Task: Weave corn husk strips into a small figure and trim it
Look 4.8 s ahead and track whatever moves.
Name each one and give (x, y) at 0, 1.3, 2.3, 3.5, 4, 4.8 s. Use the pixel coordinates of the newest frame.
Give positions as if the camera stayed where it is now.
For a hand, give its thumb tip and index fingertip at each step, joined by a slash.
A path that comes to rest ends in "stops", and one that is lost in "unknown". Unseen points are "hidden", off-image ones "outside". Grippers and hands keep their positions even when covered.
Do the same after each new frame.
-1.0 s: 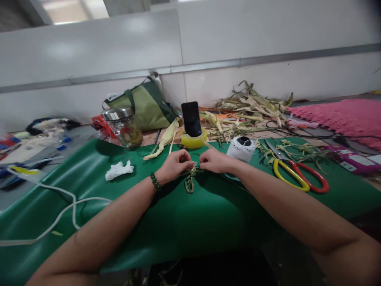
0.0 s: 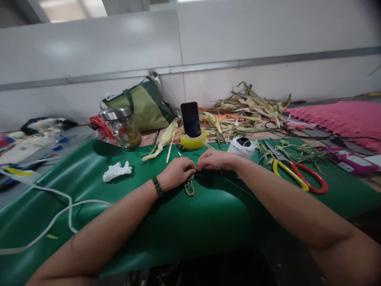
small woven corn husk figure: (190, 183) (199, 177) (198, 175) (199, 179) (198, 177) (194, 172)
left hand: (193, 170)/(196, 173) (195, 164)/(194, 166) (191, 163)/(194, 166) (196, 168)/(196, 168) (190, 163)/(193, 168) (194, 159)/(193, 163)

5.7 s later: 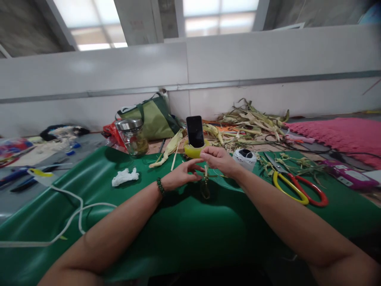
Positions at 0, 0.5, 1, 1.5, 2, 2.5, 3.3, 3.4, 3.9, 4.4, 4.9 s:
small woven corn husk figure: (205, 182) (212, 186) (202, 189) (205, 188) (190, 206) (203, 178) (200, 185) (201, 186) (201, 181) (204, 183) (208, 186)
large scissors with red and yellow handles: (287, 177) (287, 177) (287, 177) (287, 177) (287, 177) (287, 177) (354, 210) outside (290, 263) (233, 245) (227, 239)
thin white thread: (218, 176) (219, 184) (221, 189) (225, 190) (206, 177) (221, 180) stops
left hand: (201, 178)/(206, 161) (209, 182)/(208, 177) (201, 176)/(203, 177) (201, 179)/(200, 179) (195, 191)/(190, 191) (194, 173)/(190, 173) (200, 182)/(193, 181) (200, 183)/(192, 182) (201, 182)/(193, 180) (203, 182)/(195, 179) (205, 185)/(196, 182)
right hand: (199, 154)/(202, 159) (198, 156)/(201, 160) (201, 181)/(208, 179) (201, 174)/(206, 179) (219, 168)/(214, 167) (278, 176)/(269, 172) (339, 231)/(333, 203) (351, 246)/(346, 220) outside/(257, 257) (248, 238)/(210, 249) (237, 226)/(203, 244)

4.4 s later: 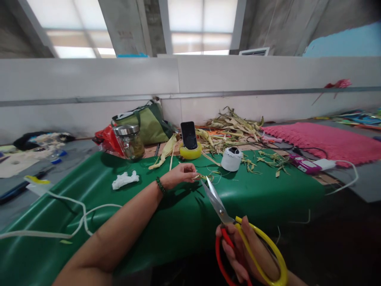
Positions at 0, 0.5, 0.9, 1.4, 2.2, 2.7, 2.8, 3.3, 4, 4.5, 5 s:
small woven corn husk figure: (202, 177) (205, 179) (206, 180) (204, 180) (193, 185) (183, 200) (183, 202) (199, 151) (191, 158) (192, 158) (178, 146)
large scissors with red and yellow handles: (229, 223) (224, 220) (222, 217) (217, 217) (221, 232) (273, 224) (284, 216) (245, 152) (206, 140) (206, 141) (208, 144)
left hand: (202, 175)/(194, 175) (203, 177)/(195, 177) (203, 178)/(196, 178) (203, 179)/(196, 180) (198, 170)/(191, 173) (176, 183)/(194, 182) (175, 197)/(191, 197) (200, 153)/(196, 157) (199, 153)/(197, 157) (200, 154)/(198, 158) (184, 145)/(181, 145)
right hand: (239, 213)/(211, 230) (231, 207)/(205, 227) (229, 206)/(205, 227) (225, 206)/(205, 227) (222, 229)/(214, 249) (267, 236)/(255, 233) (277, 233)/(261, 220) (227, 160)/(231, 150) (197, 154)/(197, 144) (196, 156)/(197, 145) (203, 155)/(199, 146)

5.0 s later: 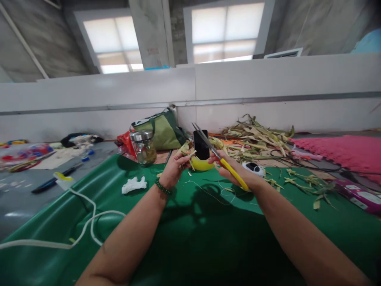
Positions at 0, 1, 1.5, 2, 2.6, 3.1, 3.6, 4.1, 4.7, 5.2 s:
small woven corn husk figure: (187, 156) (179, 161) (179, 161) (179, 161) (199, 171) (202, 173) (201, 171) (204, 172) (206, 175) (200, 166)
large scissors with red and yellow handles: (220, 158) (212, 171) (211, 171) (211, 169) (217, 158) (217, 159) (219, 156) (220, 154) (219, 155) (225, 151)
left hand: (194, 156)/(191, 155) (187, 159)/(185, 157) (187, 159)/(184, 161) (188, 157)/(184, 158) (211, 175)/(202, 168) (212, 174)/(205, 168) (212, 174)/(203, 167) (211, 171)/(202, 167) (215, 178)/(205, 173) (205, 165)/(198, 162)
right hand: (214, 170)/(210, 159) (207, 175)/(217, 182) (205, 174)/(220, 182) (205, 170)/(217, 179) (202, 167)/(211, 162) (204, 163)/(211, 161) (207, 166)/(210, 160) (208, 163)/(211, 162) (207, 165)/(210, 159) (217, 159)/(215, 155)

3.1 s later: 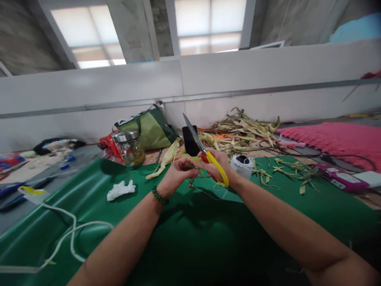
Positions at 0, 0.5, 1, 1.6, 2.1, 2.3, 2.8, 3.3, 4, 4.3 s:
small woven corn husk figure: (192, 172) (191, 169) (194, 170) (196, 172) (189, 164) (183, 160) (195, 166) (171, 152) (168, 154) (168, 154)
large scissors with red and yellow handles: (206, 155) (208, 152) (209, 150) (208, 151) (213, 147) (213, 147) (215, 151) (210, 158) (204, 167) (204, 168)
left hand: (202, 172)/(194, 165) (201, 171)/(193, 165) (201, 168)/(192, 165) (205, 175)/(195, 170) (194, 163)/(188, 160) (189, 160)/(180, 157) (200, 167)/(192, 163) (174, 154)/(166, 150) (170, 155)/(163, 150) (170, 155)/(164, 150)
right hand: (192, 161)/(201, 158) (196, 164)/(200, 157) (197, 160)/(201, 159) (197, 163)/(200, 156) (205, 155)/(204, 151) (202, 156)/(206, 152) (195, 160)/(206, 154) unknown

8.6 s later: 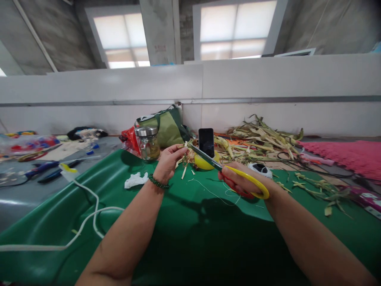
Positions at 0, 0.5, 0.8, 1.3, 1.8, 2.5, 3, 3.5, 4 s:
small woven corn husk figure: (185, 150) (185, 149) (184, 149) (190, 150) (207, 163) (233, 142) (214, 164) (212, 170) (214, 162)
large scissors with red and yellow handles: (223, 170) (223, 170) (222, 170) (212, 182) (214, 193) stops
left hand: (191, 148)/(186, 148) (189, 148)/(184, 147) (189, 148)/(184, 146) (193, 151)/(189, 145) (219, 173)/(211, 165) (208, 174)/(208, 178) (213, 173)/(210, 173) (213, 180)/(213, 181) (217, 176)/(214, 178)
right hand: (217, 168)/(221, 180) (217, 168)/(221, 181) (216, 166)/(221, 180) (217, 189)/(218, 186) (213, 162)/(212, 162) (234, 147)/(238, 143) (218, 165)/(211, 160) (214, 174)/(217, 177) (221, 157)/(213, 154)

